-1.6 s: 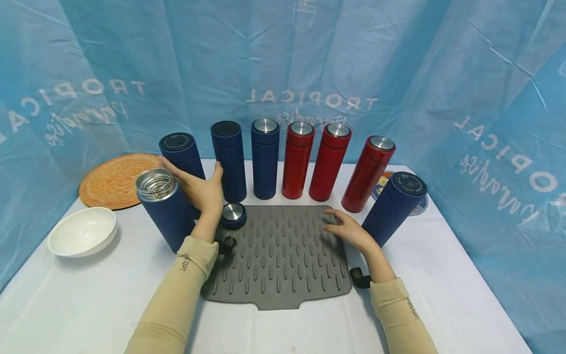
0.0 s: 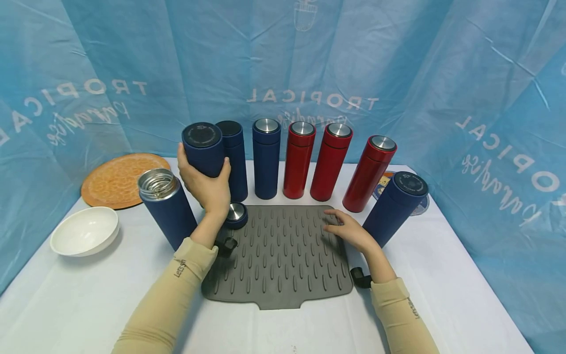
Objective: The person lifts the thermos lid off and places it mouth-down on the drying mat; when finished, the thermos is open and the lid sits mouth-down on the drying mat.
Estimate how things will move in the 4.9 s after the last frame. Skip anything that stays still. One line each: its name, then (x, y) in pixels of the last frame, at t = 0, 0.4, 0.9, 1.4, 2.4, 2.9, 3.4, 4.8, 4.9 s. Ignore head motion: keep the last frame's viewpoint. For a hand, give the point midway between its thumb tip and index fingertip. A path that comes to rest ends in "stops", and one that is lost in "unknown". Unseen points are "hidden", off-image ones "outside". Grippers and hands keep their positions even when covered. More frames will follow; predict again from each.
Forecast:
navy blue thermos body: (210, 177) (228, 183) (242, 201) (251, 207) (243, 218) (255, 215) (251, 213) stops
navy lid with printed black top: (203, 141) (219, 146) (240, 163) (273, 187) (296, 215) (311, 208) (310, 210) stops
left hand: (200, 151) (216, 155) (240, 179) (258, 197) (275, 215) (272, 213) (264, 214) stops

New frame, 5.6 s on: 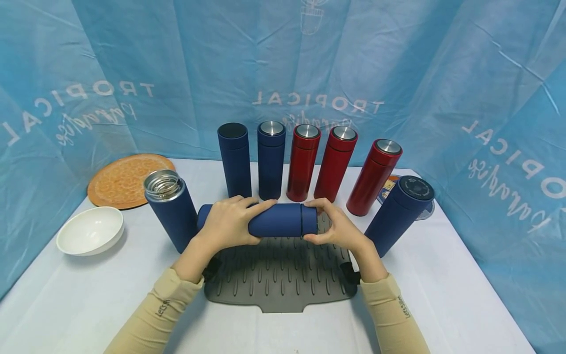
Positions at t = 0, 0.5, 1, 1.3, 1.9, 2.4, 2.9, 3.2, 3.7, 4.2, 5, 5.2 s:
right hand: (299, 220) (298, 222) (299, 207) (307, 204) (306, 211) (305, 209) (305, 210) (305, 212) (306, 211) (308, 199) (304, 213) (304, 213)

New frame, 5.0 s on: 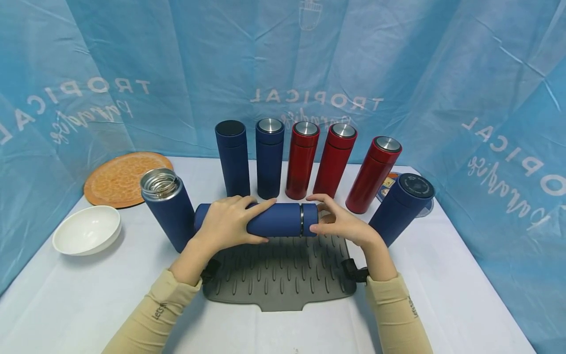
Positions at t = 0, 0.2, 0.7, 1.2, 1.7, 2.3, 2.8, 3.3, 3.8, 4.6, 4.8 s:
navy blue thermos body: (249, 219) (249, 219) (251, 220) (251, 220) (253, 212) (240, 185) (221, 179) (208, 181) (206, 180) (200, 179) (200, 178)
navy lid with printed black top: (311, 219) (311, 219) (312, 221) (313, 217) (328, 204) (324, 205) (321, 207) (319, 207) (318, 208) (314, 211) (309, 212)
left hand: (266, 221) (266, 221) (267, 221) (266, 220) (263, 212) (241, 180) (220, 171) (205, 171) (200, 170) (193, 171) (193, 172)
right hand: (303, 211) (303, 211) (302, 214) (304, 211) (319, 202) (316, 203) (313, 204) (311, 205) (311, 206) (306, 205) (300, 205)

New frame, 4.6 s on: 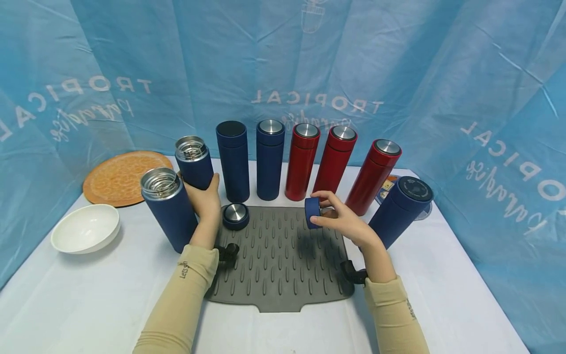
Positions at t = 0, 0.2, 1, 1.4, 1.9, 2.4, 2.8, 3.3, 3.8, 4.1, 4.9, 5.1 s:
navy lid with printed black top: (313, 212) (308, 214) (265, 209) (262, 212) stops
right hand: (306, 206) (299, 206) (258, 208) (254, 212) (252, 214) (252, 215) (253, 208) (278, 192) (305, 196) (317, 199) (324, 206) (322, 208)

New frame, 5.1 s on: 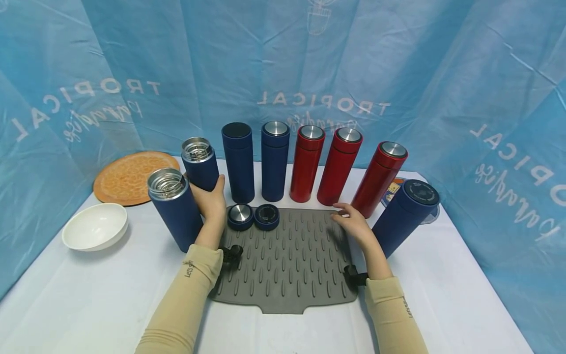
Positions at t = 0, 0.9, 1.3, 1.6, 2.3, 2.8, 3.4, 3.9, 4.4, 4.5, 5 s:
navy blue thermos body: (240, 168) (240, 168) (240, 168) (240, 168) (240, 168) (239, 168) (241, 167) (242, 168) (255, 179) (258, 182) (266, 199)
navy lid with plain black top: (236, 135) (236, 135) (236, 135) (236, 135) (237, 135) (237, 135) (236, 133) (232, 129) (255, 136) (262, 141) (303, 177)
left hand: (198, 172) (229, 183) (236, 174) (236, 164) (233, 155) (233, 158) (234, 156) (238, 155) (251, 165) (255, 169) (273, 192)
right hand: (326, 210) (324, 210) (325, 209) (324, 209) (322, 210) (322, 210) (322, 210) (322, 210) (323, 209) (323, 207) (319, 199)

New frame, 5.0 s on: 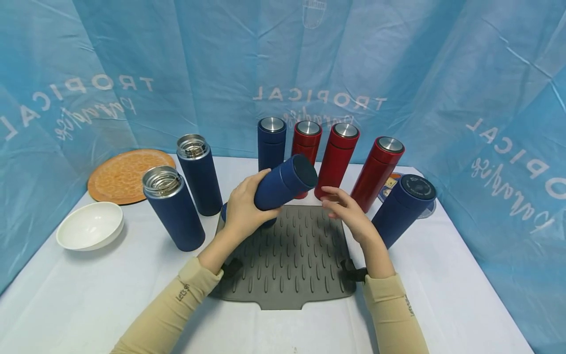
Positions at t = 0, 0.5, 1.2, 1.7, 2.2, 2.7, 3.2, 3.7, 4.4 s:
navy blue thermos body: (264, 196) (263, 206) (260, 212) (258, 213) (258, 214) (255, 213) stops
navy lid with plain black top: (300, 173) (315, 196) (315, 211) (313, 211) (313, 211) (311, 211) (309, 212) (307, 215) (309, 210)
left hand: (270, 189) (279, 203) (277, 212) (276, 213) (275, 214) (272, 213) stops
right hand: (317, 195) (320, 187) (305, 199) (304, 200) (304, 201) (302, 203) (300, 208) (298, 210) (305, 198)

